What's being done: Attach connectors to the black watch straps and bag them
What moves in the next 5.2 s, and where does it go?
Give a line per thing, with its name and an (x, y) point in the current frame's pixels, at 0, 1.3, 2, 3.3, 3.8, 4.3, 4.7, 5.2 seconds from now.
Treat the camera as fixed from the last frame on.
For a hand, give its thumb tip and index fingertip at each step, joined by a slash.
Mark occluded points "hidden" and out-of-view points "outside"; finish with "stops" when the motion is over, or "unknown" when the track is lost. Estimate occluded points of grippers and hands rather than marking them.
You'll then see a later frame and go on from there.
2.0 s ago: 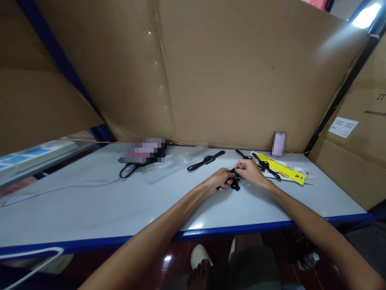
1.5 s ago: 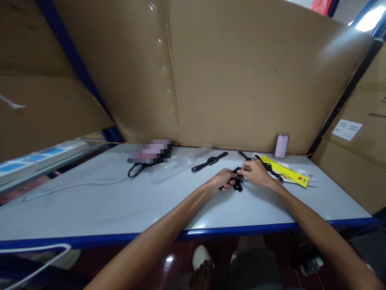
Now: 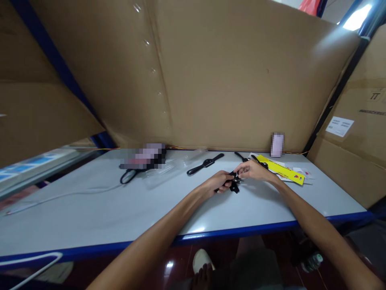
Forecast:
black strap-shaped two-handled tool: (233, 176) (234, 176) (233, 170) (231, 164) stops
left hand: (235, 178)/(233, 180) (236, 179)/(233, 180) (235, 173)/(230, 178) (237, 166)/(226, 180) (235, 164)/(232, 175) (236, 168)/(236, 177) stops
right hand: (238, 176)/(234, 175) (236, 170)/(242, 178) (237, 170)/(240, 171) (234, 170)/(236, 163) (236, 170)/(233, 162) (238, 168)/(233, 165) (237, 168)/(237, 171) (234, 168)/(233, 173)

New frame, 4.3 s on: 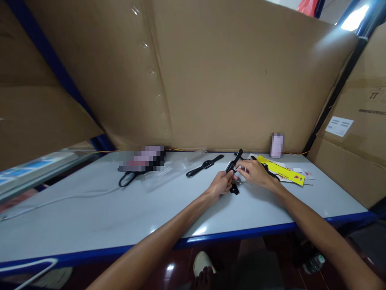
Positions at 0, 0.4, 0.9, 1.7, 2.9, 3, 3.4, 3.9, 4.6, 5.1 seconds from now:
left hand: (235, 169)/(236, 178) (238, 170)/(236, 180) (237, 169)/(234, 180) (237, 170)/(234, 179) (240, 173)/(237, 180) (240, 173)/(237, 180) (238, 171)/(235, 178) (239, 168)/(229, 179) stops
right hand: (238, 169)/(232, 166) (237, 170)/(237, 172) (234, 170)/(232, 175) (236, 170)/(237, 177) (236, 170)/(239, 174) (236, 169)/(239, 175) (235, 170)/(234, 167) stops

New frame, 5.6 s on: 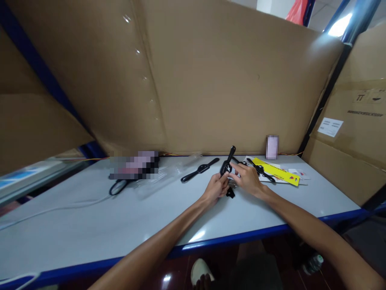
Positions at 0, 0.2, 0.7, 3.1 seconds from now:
left hand: (233, 170)/(222, 184) (233, 170)/(222, 185) (232, 172)/(228, 180) (235, 175)/(226, 184)
right hand: (229, 173)/(228, 164) (229, 174)/(227, 163) (230, 173)/(227, 168) (231, 177)/(230, 173)

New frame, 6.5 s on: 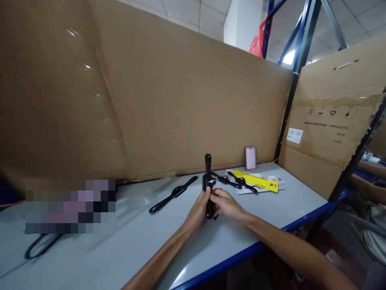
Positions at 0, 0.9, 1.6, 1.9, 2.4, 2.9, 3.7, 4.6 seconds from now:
black strap-shaped two-handled tool: (209, 183) (248, 183) stops
black strap-shaped two-handled tool: (178, 191) (178, 191) (181, 194) (180, 188) (192, 185) (194, 185) (193, 186) (199, 188)
flat silver metal plate: hidden (212, 203) (212, 203) (212, 203) (209, 198) (205, 182) (206, 185) (200, 187)
right hand: (202, 194)/(207, 201) (255, 187)/(257, 187) (222, 197)/(221, 193) (204, 215)/(210, 201) (209, 204)/(214, 199) (201, 184)/(209, 184) (202, 185)/(206, 187) (202, 188)/(207, 190)

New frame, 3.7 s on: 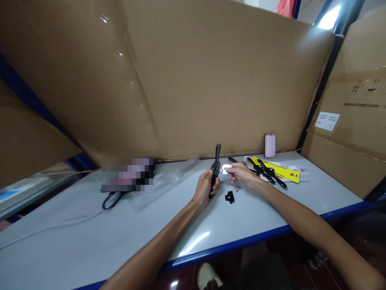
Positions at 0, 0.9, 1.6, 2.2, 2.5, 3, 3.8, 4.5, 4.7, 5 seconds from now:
black strap-shaped two-handled tool: (215, 169) (221, 171) (222, 171) (221, 172) (220, 172) (218, 173) (227, 185) (224, 182) stops
flat silver metal plate: (226, 169) (221, 170) (221, 170) (220, 171) (218, 172) (216, 173) (227, 184) hidden hidden hidden
small black connector cap: (230, 197) (230, 197) (230, 197) (230, 197) (230, 197) (229, 199) (227, 173) (227, 176) (225, 179) (224, 180)
left hand: (217, 168)/(217, 173) (226, 172)/(222, 179) (224, 172)/(222, 180) (224, 173)/(219, 179) (223, 172)/(219, 179) (221, 173)/(217, 179) (228, 187)/(221, 192) (227, 180)/(225, 186) (226, 173)/(228, 184) (230, 181)/(227, 186)
right hand: (223, 169)/(226, 171) (223, 172)/(228, 173) (223, 171)/(227, 173) (238, 191)/(238, 191) (240, 188)/(240, 188) (230, 205)/(229, 197) (230, 172)/(226, 174) (228, 172)/(229, 168) (226, 173)/(228, 171) (227, 178)/(228, 177)

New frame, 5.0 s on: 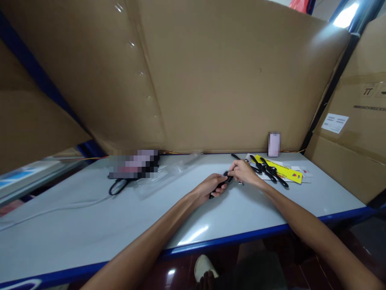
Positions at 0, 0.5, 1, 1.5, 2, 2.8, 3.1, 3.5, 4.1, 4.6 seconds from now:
small silver screw: (241, 183) (241, 183) (241, 184) (228, 170) hidden hidden hidden hidden hidden hidden
right hand: (229, 174)/(230, 173) (238, 178)/(240, 176) (243, 186)/(242, 188) (228, 169)/(227, 170) (227, 170)/(225, 174) (227, 173)/(225, 177) (226, 173)/(224, 176) (227, 174)/(224, 176) (226, 174)/(224, 174) (227, 173)/(228, 176)

